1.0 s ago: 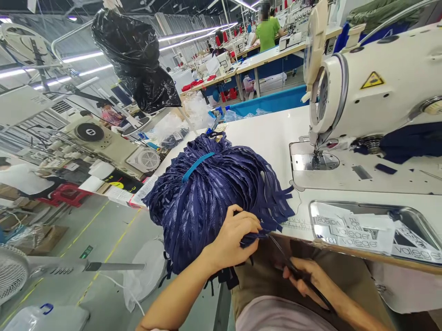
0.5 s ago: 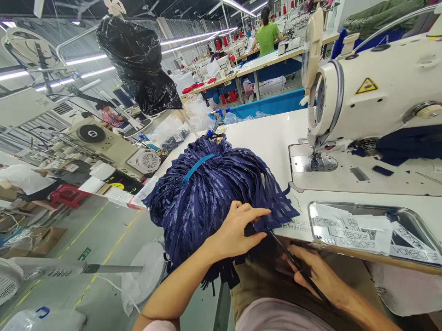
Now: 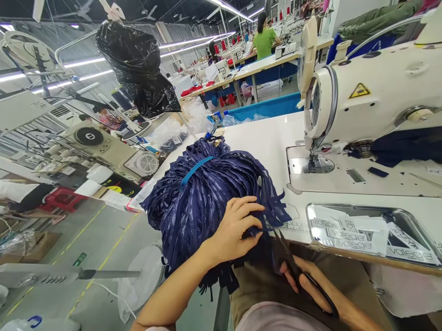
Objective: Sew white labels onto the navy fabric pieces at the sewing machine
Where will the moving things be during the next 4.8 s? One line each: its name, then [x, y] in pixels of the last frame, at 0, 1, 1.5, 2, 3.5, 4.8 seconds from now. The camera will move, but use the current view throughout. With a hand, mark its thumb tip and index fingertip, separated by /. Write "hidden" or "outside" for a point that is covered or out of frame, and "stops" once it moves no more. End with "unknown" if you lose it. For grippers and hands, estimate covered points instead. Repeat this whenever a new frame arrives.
black-handled scissors: [293, 267] [288, 262] [276, 208] [267, 164] [214, 182] [255, 271]
tied bundle of navy fabric strips: [206, 198] [204, 201] [206, 205] [198, 210] [218, 163] [197, 166]
left hand: [257, 231]/[260, 232] [264, 222]/[265, 224] [264, 236]/[262, 235] [203, 263]/[211, 241] [204, 154]/[206, 145] [214, 231]/[221, 228]

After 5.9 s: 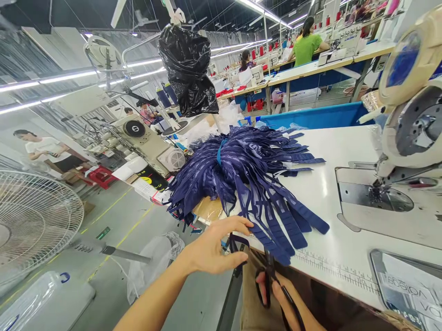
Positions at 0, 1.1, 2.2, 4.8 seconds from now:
black-handled scissors: [271, 274] [280, 254] [284, 242] [286, 295]
tied bundle of navy fabric strips: [235, 169] [234, 169] [230, 165] [233, 183]
left hand: [246, 257]/[251, 239] [264, 223]/[268, 225] [265, 216]/[272, 212] [255, 238]/[267, 246]
right hand: [271, 286]/[261, 282] [285, 262]/[261, 268] [290, 247]/[264, 259] [295, 315]/[273, 321]

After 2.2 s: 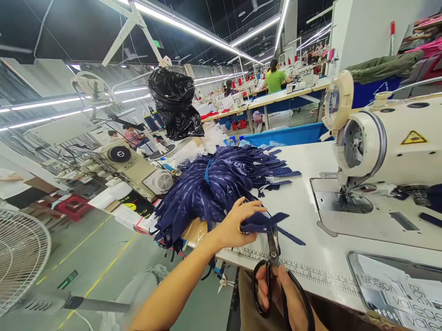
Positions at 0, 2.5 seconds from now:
black-handled scissors: [274, 258] [282, 318]
tied bundle of navy fabric strips: [218, 186] [221, 203]
left hand: [254, 234]/[260, 228] [245, 257]/[258, 265]
right hand: [279, 263]/[257, 281] outside

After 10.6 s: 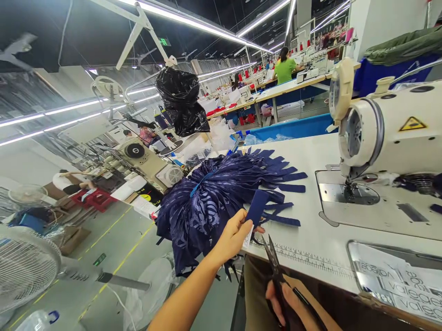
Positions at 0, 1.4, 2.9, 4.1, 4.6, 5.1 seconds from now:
black-handled scissors: hidden hidden [286, 224] [270, 203] [271, 205] [274, 206]
tied bundle of navy fabric strips: [215, 195] [210, 198] [200, 211] [205, 203] stops
left hand: [255, 220]/[258, 223] [243, 224]/[245, 215] [224, 200]/[250, 208] [247, 220]/[246, 212] [242, 220]/[244, 221] [250, 220]/[250, 230]

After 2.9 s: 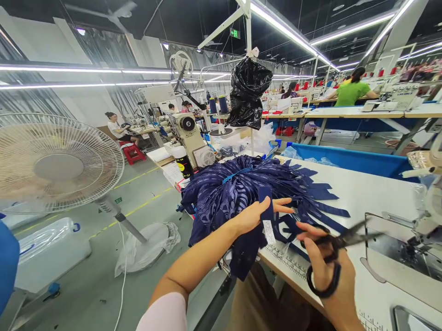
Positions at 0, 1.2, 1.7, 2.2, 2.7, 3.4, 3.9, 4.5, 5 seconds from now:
black-handled scissors: [334, 246] [314, 218] [314, 221] [317, 223] [318, 228] [345, 309] [317, 296] [292, 284] [292, 288]
tied bundle of navy fabric strips: [242, 195] [242, 190] [245, 189] [245, 188] [247, 186] [249, 189] [260, 188] [253, 190] [255, 192]
left hand: [271, 195]/[294, 214] [280, 223]/[280, 216] [277, 222]/[275, 223] [285, 225]/[279, 235] [281, 229]/[275, 237] [309, 236]/[321, 227] [293, 215]/[286, 218] [289, 231]/[286, 226] [285, 243]/[282, 240]
right hand: [305, 238]/[305, 234] [295, 210]/[298, 215] [297, 211]/[297, 223] [297, 212]/[300, 223] [300, 216]/[300, 226] [351, 322]/[313, 303] unknown

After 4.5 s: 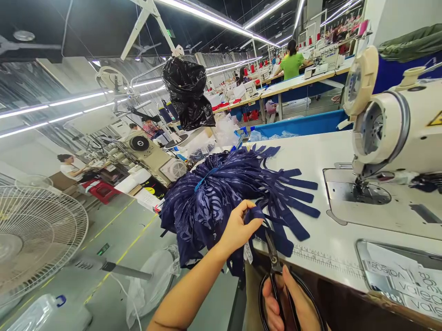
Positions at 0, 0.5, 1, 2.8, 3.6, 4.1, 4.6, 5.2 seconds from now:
black-handled scissors: [276, 268] [279, 271] [278, 268] [283, 279] [281, 285] [290, 279] [288, 260] [279, 261]
left hand: [260, 219]/[257, 215] [261, 231]/[257, 230] [261, 233]/[257, 235] [250, 237]/[254, 242] [245, 244]/[257, 248] [271, 234]/[283, 224] [268, 204]/[277, 202] [245, 202]/[249, 202]
right hand: [283, 265]/[265, 295] [286, 269]/[269, 297] [283, 264]/[267, 290] [290, 282]/[280, 313] [283, 280]/[270, 304] [295, 296]/[274, 294] [294, 267]/[277, 280] [287, 266]/[270, 281]

